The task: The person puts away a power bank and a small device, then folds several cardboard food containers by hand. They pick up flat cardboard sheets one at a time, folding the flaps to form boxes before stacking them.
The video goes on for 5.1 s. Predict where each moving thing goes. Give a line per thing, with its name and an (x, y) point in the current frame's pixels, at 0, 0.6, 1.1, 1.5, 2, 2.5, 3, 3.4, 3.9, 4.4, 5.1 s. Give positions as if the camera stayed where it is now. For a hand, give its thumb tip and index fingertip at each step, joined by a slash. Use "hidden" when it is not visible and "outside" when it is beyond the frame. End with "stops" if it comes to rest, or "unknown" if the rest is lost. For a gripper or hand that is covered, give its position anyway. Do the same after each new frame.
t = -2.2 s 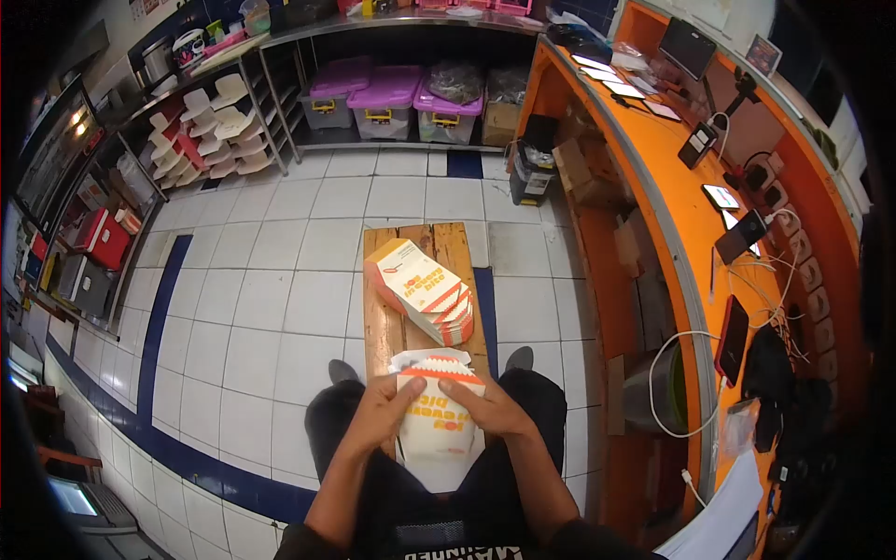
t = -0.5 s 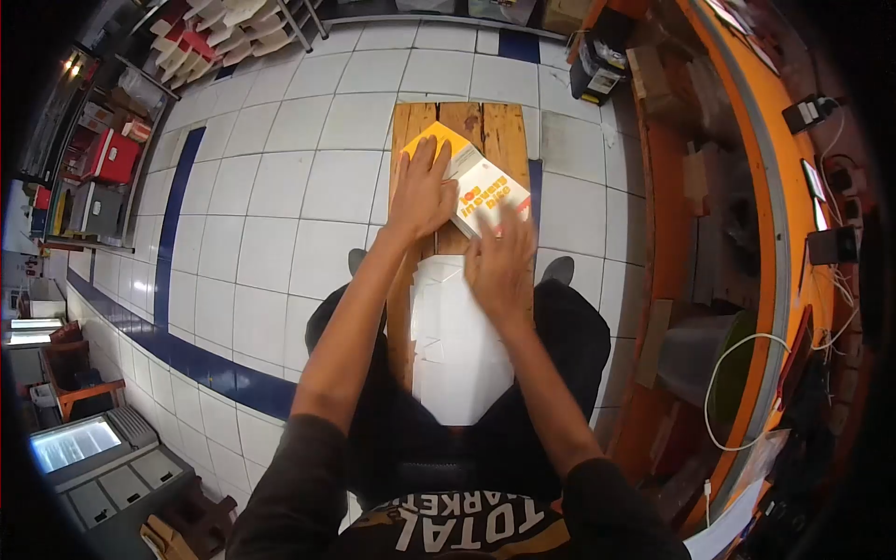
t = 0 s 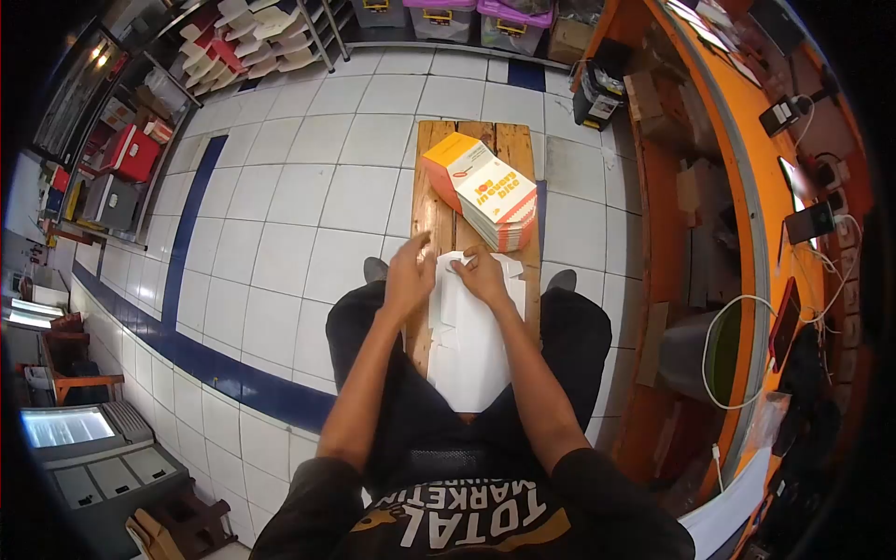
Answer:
printed cardboard food box: (473, 333) (498, 453) (552, 547) outside outside (331, 543) outside (531, 524) (549, 492) (576, 477) (542, 501)
left hand: (430, 255)/(426, 234) (480, 307)/(482, 305) (504, 318)/(502, 321) (499, 322)/(499, 319) (505, 315)/(510, 310) (523, 364)/(530, 329) (462, 368)/(478, 350) (452, 342)/(454, 345) (487, 353)/(487, 353) (505, 364)/(512, 350) (492, 368)/(484, 352)
right hand: (454, 266)/(469, 258) (520, 300)/(520, 290) (521, 323)/(527, 309) (519, 329)/(523, 313) (533, 320)/(536, 307) (558, 290)/(539, 282) (512, 333)/(524, 312) (513, 345)/(521, 323) (500, 365)/(517, 338) (509, 381)/(523, 353) (518, 403)/(535, 374)

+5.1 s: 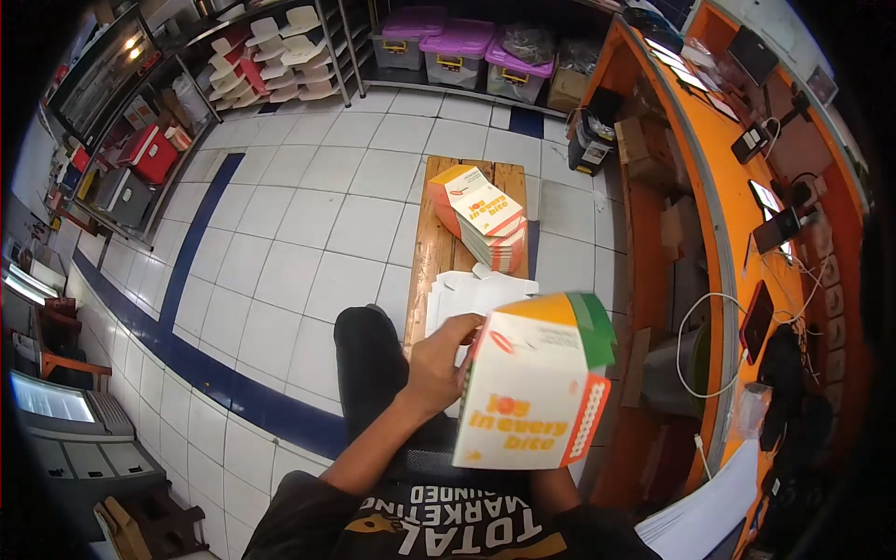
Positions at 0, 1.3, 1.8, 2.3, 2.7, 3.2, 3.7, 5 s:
printed cardboard food box: (529, 385) (558, 365) (558, 366) (545, 348) (486, 308) (476, 314) (464, 329) (435, 332)
left hand: (484, 347)/(478, 328) (490, 346)/(493, 343) (492, 344)/(499, 335) (487, 347)/(485, 335) (444, 329)/(439, 304) (474, 373)/(469, 363) (454, 352)/(451, 347) (469, 363)/(472, 355)
right hand: (507, 396)/(522, 369) (515, 354)/(531, 329) (510, 342)/(525, 319) (486, 353)/(490, 341) (507, 342)/(514, 337) (491, 357)/(485, 351) (482, 361)/(479, 363) (479, 362)/(483, 359)

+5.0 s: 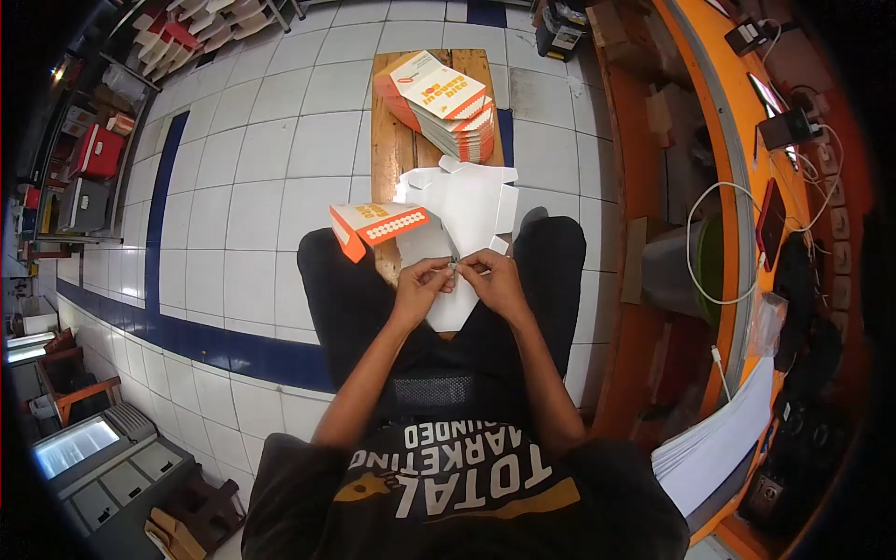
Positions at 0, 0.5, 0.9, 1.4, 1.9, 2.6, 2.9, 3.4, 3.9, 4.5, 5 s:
printed cardboard food box: (406, 241) (409, 234) (393, 243) (399, 230) (402, 228) (411, 234) (429, 233) (424, 232) (408, 237) (404, 231) (437, 230)
left hand: (449, 270)/(452, 260) (444, 270)/(444, 259) (433, 235)/(431, 234) (426, 241)/(425, 238) (434, 245)/(435, 244) (446, 254)/(444, 246) (451, 265)/(453, 257) (417, 221)/(422, 213) (429, 233)/(430, 213) (434, 234)/(433, 207) (417, 228)/(421, 215)
right hand: (460, 267)/(464, 264) (452, 253)/(463, 241) (445, 252)/(443, 240) (449, 238)/(452, 226) (450, 239)/(451, 228) (453, 246)/(454, 231) (434, 237)/(444, 211) (454, 232)/(454, 217) (457, 235)/(455, 224) (454, 233)/(454, 228) (496, 206)/(507, 183)

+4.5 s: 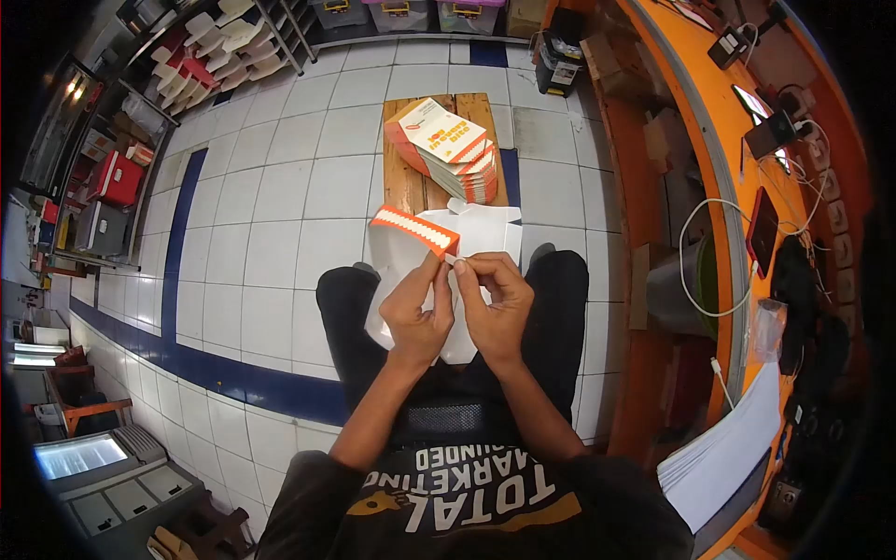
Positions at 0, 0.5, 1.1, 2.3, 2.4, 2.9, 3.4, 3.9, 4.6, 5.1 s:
printed cardboard food box: (413, 263) (440, 262) (456, 253) (452, 135) (454, 137) (439, 130) stops
printed cardboard food box: hidden hidden hidden (458, 285) (458, 285) (458, 285) (458, 289) (462, 287) (477, 272) (477, 262)
left hand: (441, 269)/(439, 245) (426, 264)/(429, 252) (424, 240)/(429, 232) (445, 145)/(430, 111) (448, 145)/(433, 109) (426, 168)/(412, 143) (438, 242)/(432, 234) (450, 251)/(452, 253) (463, 242)/(465, 248) (483, 271)/(488, 247)
right hand: (459, 267)/(458, 263) (495, 241)/(504, 221) (468, 225)/(452, 232) (472, 163)/(486, 146) (466, 172)/(486, 149) (484, 219)/(492, 208) (483, 233)/(483, 225) (483, 238)/(484, 228) (482, 252)/(484, 239) (493, 243)/(487, 234)

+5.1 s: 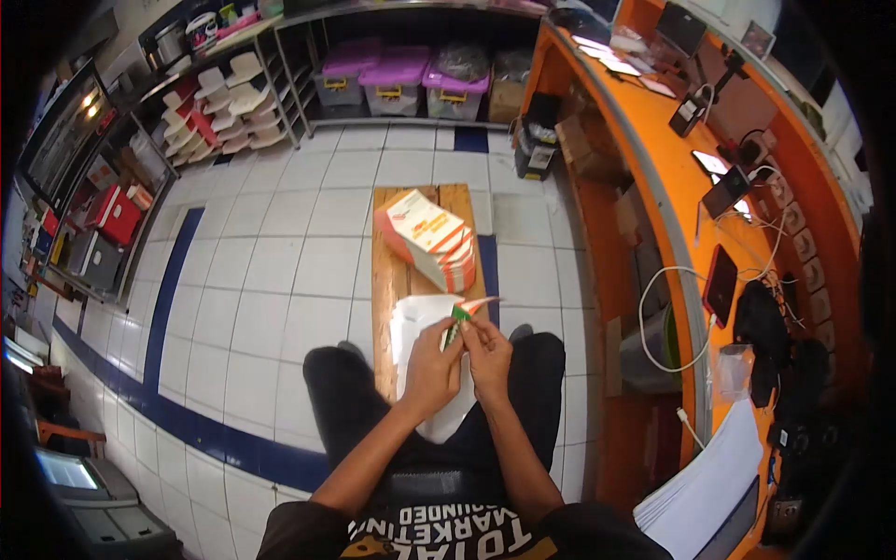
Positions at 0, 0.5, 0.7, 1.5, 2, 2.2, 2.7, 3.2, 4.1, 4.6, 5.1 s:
printed cardboard food box: (455, 343) (490, 316) (482, 312) (512, 339) (512, 355) (515, 361) (489, 376) (504, 382) (516, 369) (520, 358) (513, 349)
left hand: (460, 351)/(464, 329) (447, 364)/(451, 354) (442, 360)/(447, 348) (430, 341)/(434, 337) (449, 345)/(451, 338) (452, 348)/(456, 340) (439, 354)/(429, 344) (440, 360)/(441, 347) (453, 363)/(452, 355) (455, 365)/(454, 362) (452, 360)/(445, 359)
right hand: (468, 326)/(464, 317) (457, 333)/(476, 325) (471, 333)/(472, 328) (464, 350)/(475, 334) (465, 357)/(476, 343) (473, 359)/(479, 342) (475, 381)/(485, 361) (468, 382)/(477, 360) (461, 362)/(467, 345) stops

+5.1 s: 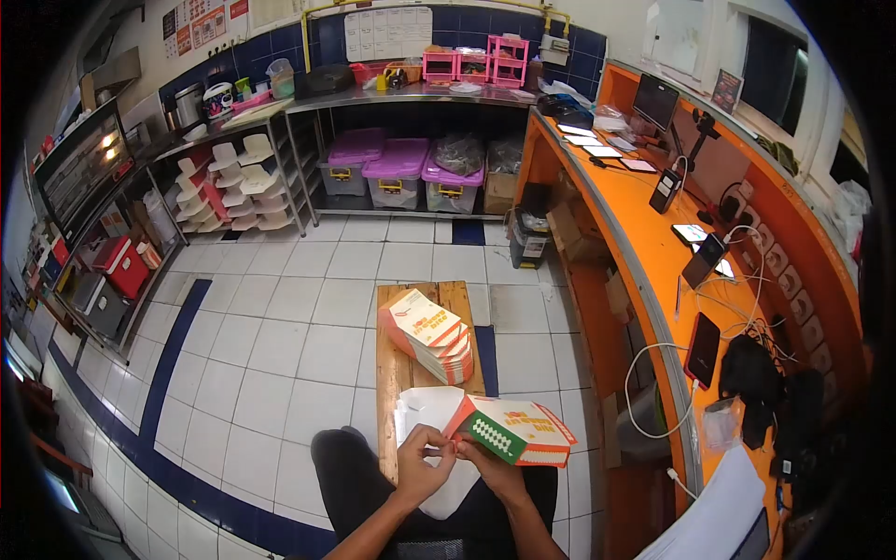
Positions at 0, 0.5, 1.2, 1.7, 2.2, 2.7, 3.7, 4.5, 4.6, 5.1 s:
printed cardboard food box: (508, 433) (503, 416) (512, 436) (501, 452) (477, 435) (464, 447) (464, 451) (453, 435) (448, 434) (421, 435)
left hand: (453, 444)/(446, 443) (451, 440)/(449, 440) (449, 440)/(453, 435) (449, 442)/(447, 434) (441, 441)/(442, 438) (432, 465)/(433, 467) (436, 467)/(431, 471) (450, 473)/(440, 471) (438, 459)/(432, 462) (438, 460)/(439, 465)
right hand: (461, 445)/(461, 434) (453, 445)/(455, 431) (455, 441)/(459, 433) (458, 443)/(462, 430) (458, 446)/(459, 435) (439, 464)/(435, 461) (440, 469)/(435, 467) (459, 462)/(458, 457) (459, 460)/(457, 453) (454, 468)/(456, 468)

